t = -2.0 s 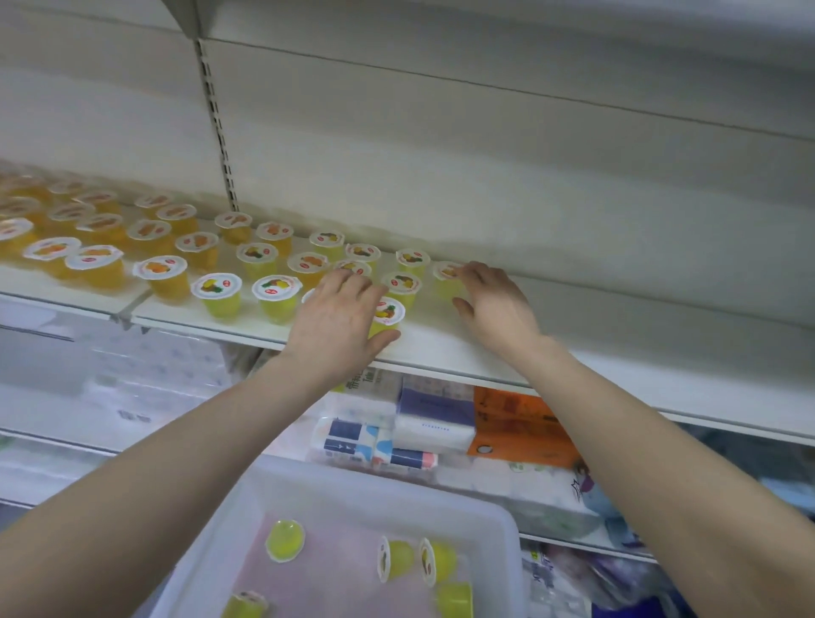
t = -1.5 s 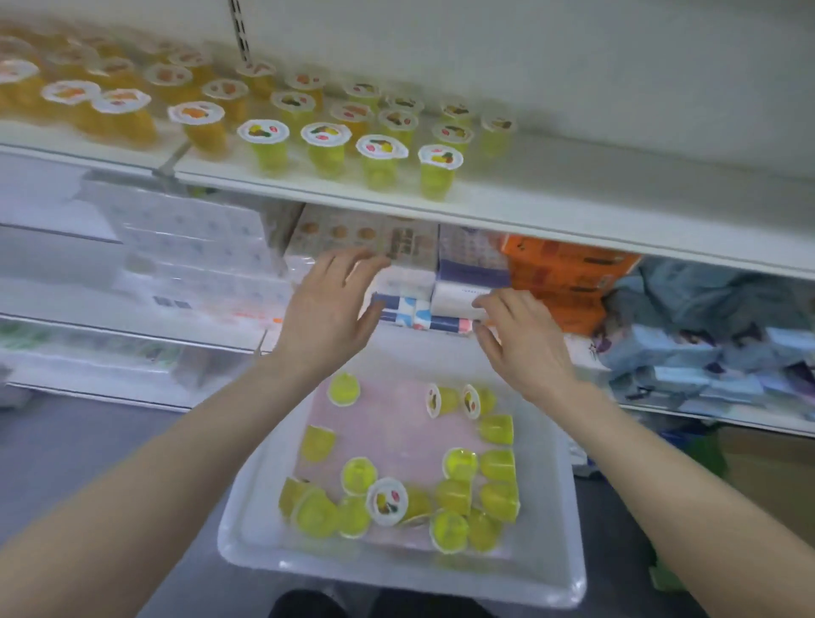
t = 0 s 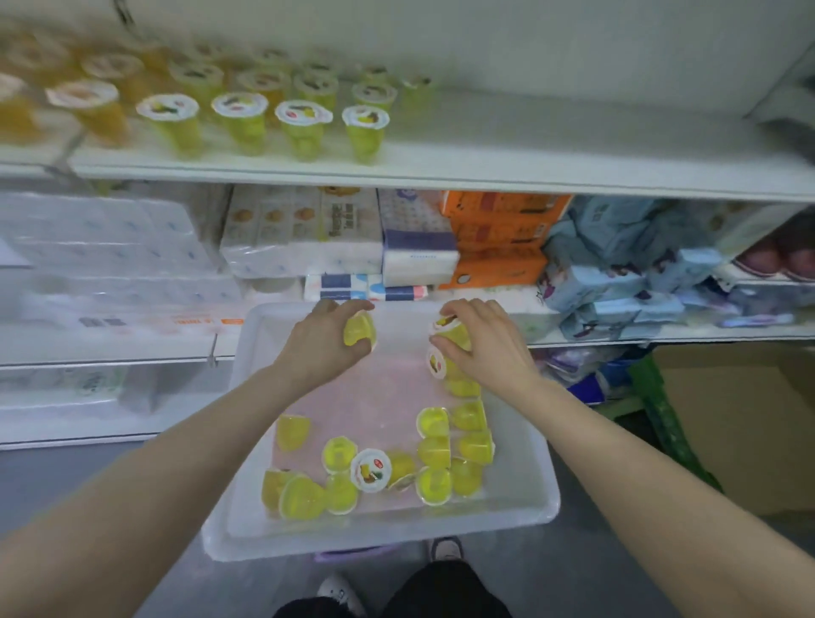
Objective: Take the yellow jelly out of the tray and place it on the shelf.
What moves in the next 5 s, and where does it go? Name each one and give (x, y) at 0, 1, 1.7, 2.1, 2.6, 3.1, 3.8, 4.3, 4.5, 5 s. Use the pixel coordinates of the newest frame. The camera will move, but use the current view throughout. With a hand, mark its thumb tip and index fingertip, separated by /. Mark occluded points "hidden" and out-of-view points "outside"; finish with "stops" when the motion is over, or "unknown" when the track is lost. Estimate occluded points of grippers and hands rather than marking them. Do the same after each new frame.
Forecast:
yellow jelly cup: (359, 330) (426, 166) (418, 128) (417, 123) (413, 131) stops
yellow jelly cup: (452, 333) (442, 111) (435, 103) stops
yellow jelly cup: (340, 455) (340, 455) (340, 455) (340, 455) (340, 455) (340, 455) (346, 458) (352, 393) (379, 353) (448, 221)
yellow jelly cup: (371, 470) (371, 470) (371, 470) (371, 470) (371, 470) (370, 472) (419, 428) (439, 376) (458, 346) (532, 182)
left hand: (368, 343)/(371, 306) (434, 186)/(423, 135) (431, 138)/(399, 116) (429, 140)/(400, 107) (392, 249)/(383, 209) (312, 456)/(314, 422) (323, 460)/(358, 437) (355, 417)/(353, 364) (382, 379)/(379, 328) (458, 240)/(445, 201)
right hand: (436, 338)/(446, 318) (436, 127)/(441, 104) (441, 120)/(438, 102) (453, 127)/(441, 98) (477, 231)/(469, 199) (379, 489)/(369, 441) (422, 452)/(416, 410) (438, 396)/(438, 355) (452, 365)/(452, 319) (522, 202)/(523, 168)

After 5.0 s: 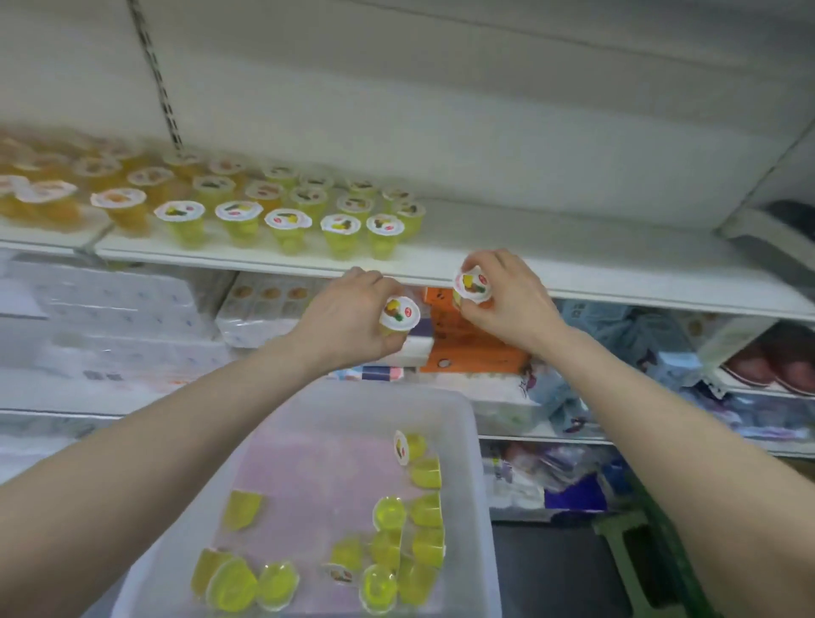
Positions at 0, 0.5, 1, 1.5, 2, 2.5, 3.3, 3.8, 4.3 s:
yellow jelly cup: (399, 315) (440, 249) (444, 241) (442, 225) stops
yellow jelly cup: (472, 287) (472, 209) (447, 195) stops
yellow jelly cup: (232, 585) (232, 585) (232, 585) (232, 585) (232, 585) (232, 585) (232, 585) (267, 517) (300, 452)
yellow jelly cup: (390, 513) (390, 513) (390, 513) (390, 513) (390, 513) (390, 513) (390, 513) (361, 509) (398, 456)
yellow jelly cup: (278, 585) (278, 585) (278, 585) (278, 585) (278, 585) (278, 585) (279, 578) (286, 550) (286, 550)
left hand: (399, 334)/(394, 298) (460, 260)/(432, 234) (465, 251)/(436, 232) (452, 236)/(429, 225) (448, 241)/(434, 211) (354, 354)/(353, 314) (211, 509)/(228, 482) (265, 507)/(261, 486) (299, 475)/(315, 425)
right hand: (466, 303)/(468, 274) (464, 227)/(465, 207) (441, 208)/(439, 197) (453, 212)/(441, 196) (487, 220)/(481, 193) (428, 358)/(431, 324) (280, 601)/(270, 556) (343, 530)/(339, 482) (378, 475)/(395, 453)

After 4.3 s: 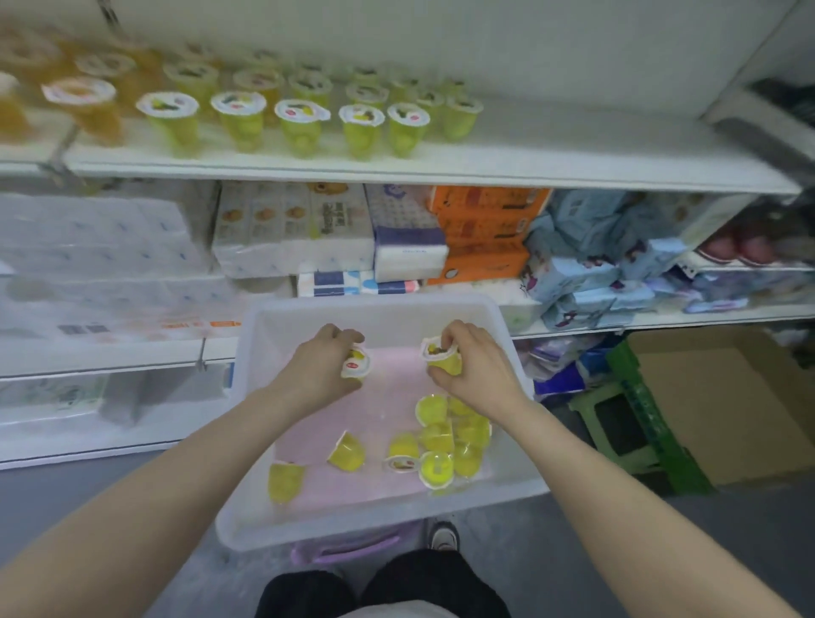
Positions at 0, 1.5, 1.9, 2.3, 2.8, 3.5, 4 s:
yellow jelly cup: (355, 363) (476, 119) (466, 126) (465, 128) (457, 132) stops
yellow jelly cup: (442, 357) (504, 111) (492, 95) (497, 92) stops
yellow jelly cup: (346, 452) (346, 452) (346, 452) (346, 452) (346, 452) (346, 452) (377, 420)
left hand: (358, 385)/(361, 338) (498, 127)/(464, 101) (477, 137)/(463, 112) (480, 137)/(464, 110) (466, 169)/(451, 139) (302, 462)/(308, 426) (308, 464)/(289, 442)
right hand: (435, 373)/(448, 351) (506, 117)/(513, 98) (497, 106)/(498, 90) (509, 108)/(503, 86) (529, 182)/(531, 153) (363, 448)/(364, 404) (374, 437)/(376, 410)

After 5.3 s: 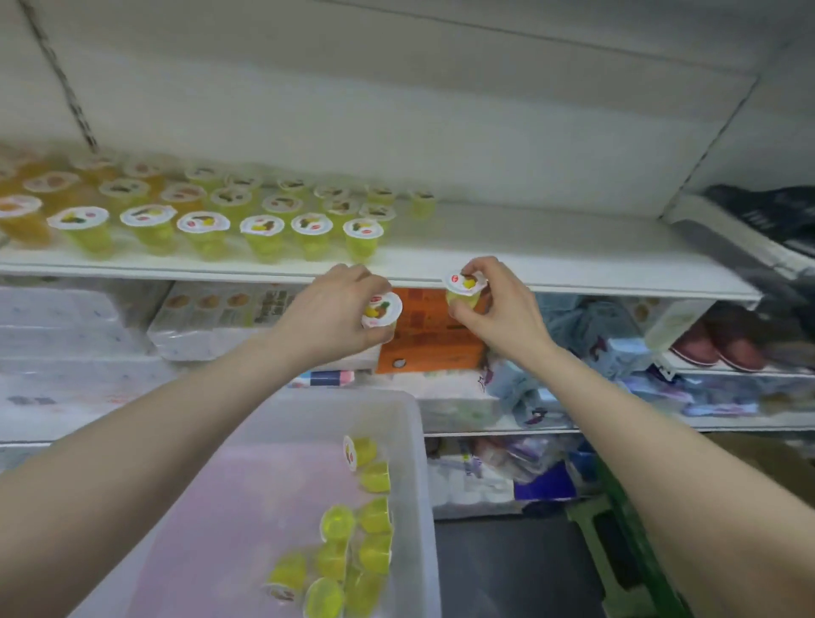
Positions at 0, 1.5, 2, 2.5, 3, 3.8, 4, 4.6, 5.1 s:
yellow jelly cup: (379, 311) (418, 235) (412, 241) stops
yellow jelly cup: (465, 287) (421, 212) stops
yellow jelly cup: (288, 576) (288, 576) (288, 576) (288, 576) (290, 568) (261, 533) (271, 489) (398, 312) (460, 245)
yellow jelly cup: (334, 559) (334, 559) (334, 559) (334, 559) (334, 559) (346, 514) (367, 469) (488, 270) (486, 215)
left hand: (392, 330)/(388, 291) (428, 249)/(405, 224) (397, 278)/(391, 237) (316, 481)/(319, 443) (300, 589)/(282, 546) (251, 556)/(263, 506) (266, 511)/(283, 465) (404, 324)/(404, 292) (464, 256)/(456, 232)
right hand: (454, 303)/(464, 278) (435, 231)/(425, 207) (461, 262)/(461, 231) (385, 489)/(391, 451) (342, 584)/(345, 544) (338, 541)/(340, 494) (361, 495)/(363, 444) (479, 281)/(483, 252) (479, 227)/(480, 212)

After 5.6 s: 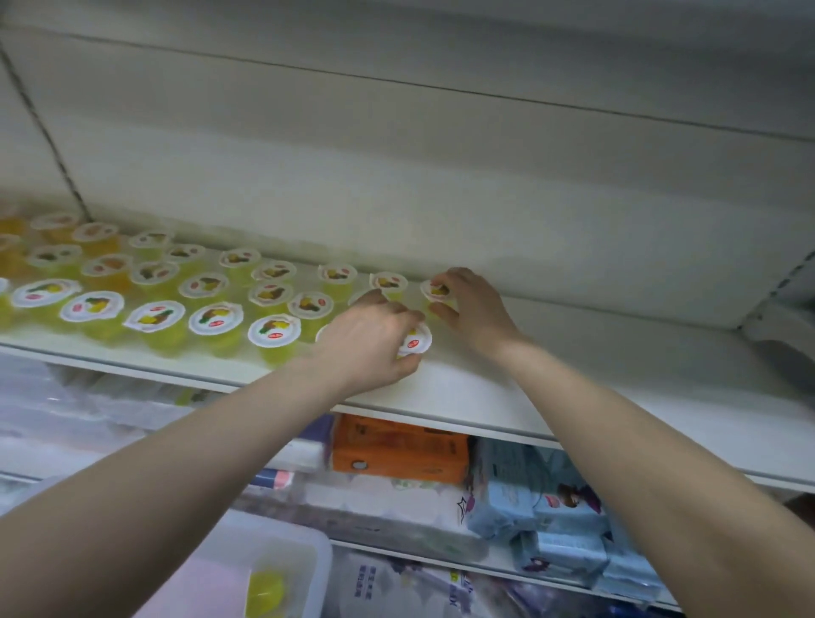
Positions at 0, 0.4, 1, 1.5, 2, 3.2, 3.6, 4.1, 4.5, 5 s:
yellow jelly cup: (415, 340) (428, 325) stops
yellow jelly cup: outside outside outside outside outside outside (230, 550) (399, 388) (418, 367) (416, 373)
yellow jelly cup: outside outside outside outside outside outside (364, 548) (514, 396) (511, 345) (483, 309)
left hand: (411, 354)/(410, 327) (421, 350)/(411, 326) (386, 356)/(381, 311) (214, 544)/(234, 489) outside outside/(154, 600) (202, 616)/(228, 535) (397, 422)/(389, 366) (429, 391)/(402, 355) (440, 330)/(417, 331)
right hand: (435, 307)/(437, 290) (442, 309)/(435, 286) (452, 334)/(447, 297) (303, 565)/(319, 505) outside outside/(254, 613) (312, 594)/(347, 539) (488, 424)/(511, 385) (494, 364)/(511, 339) (480, 321)/(486, 305)

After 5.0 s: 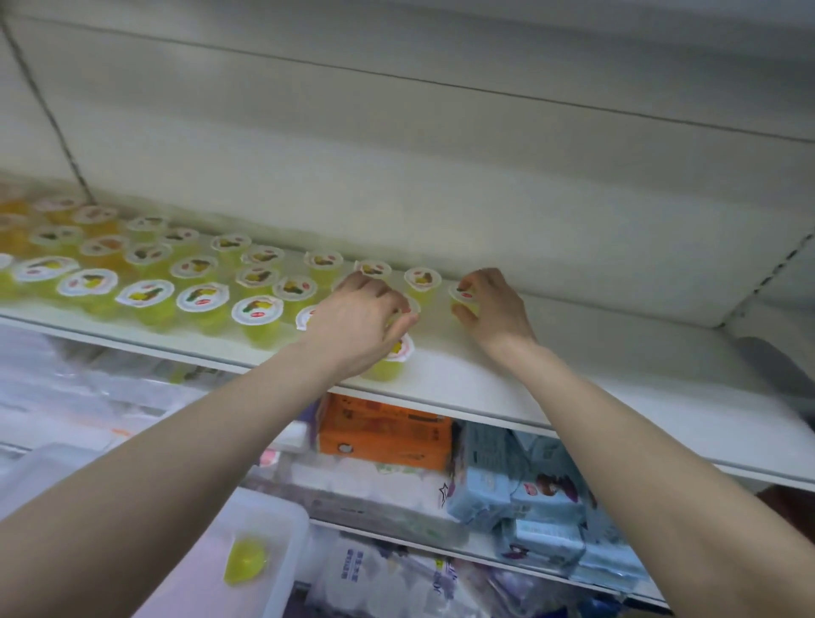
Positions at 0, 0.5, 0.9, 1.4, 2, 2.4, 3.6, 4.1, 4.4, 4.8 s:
yellow jelly cup: outside outside outside outside outside outside (289, 478) (424, 386) (435, 370) (449, 355)
yellow jelly cup: (246, 559) (246, 559) (246, 559) (246, 559) (229, 573) (205, 613) (423, 465) (495, 347) (456, 322) (455, 311)
left hand: (413, 313)/(395, 315) (409, 316)/(393, 317) (339, 354)/(334, 338) outside/(165, 590) outside outside (281, 525)/(298, 452) (435, 420)/(423, 358) (447, 402)/(429, 348) (461, 383)/(440, 339)
right hand: (459, 309)/(466, 293) (470, 313)/(468, 292) (434, 352)/(444, 317) (232, 596)/(249, 547) (224, 588)/(228, 563) outside/(198, 604) (387, 495)/(416, 464) (477, 368)/(492, 338) (450, 344)/(456, 318) (463, 334)/(459, 308)

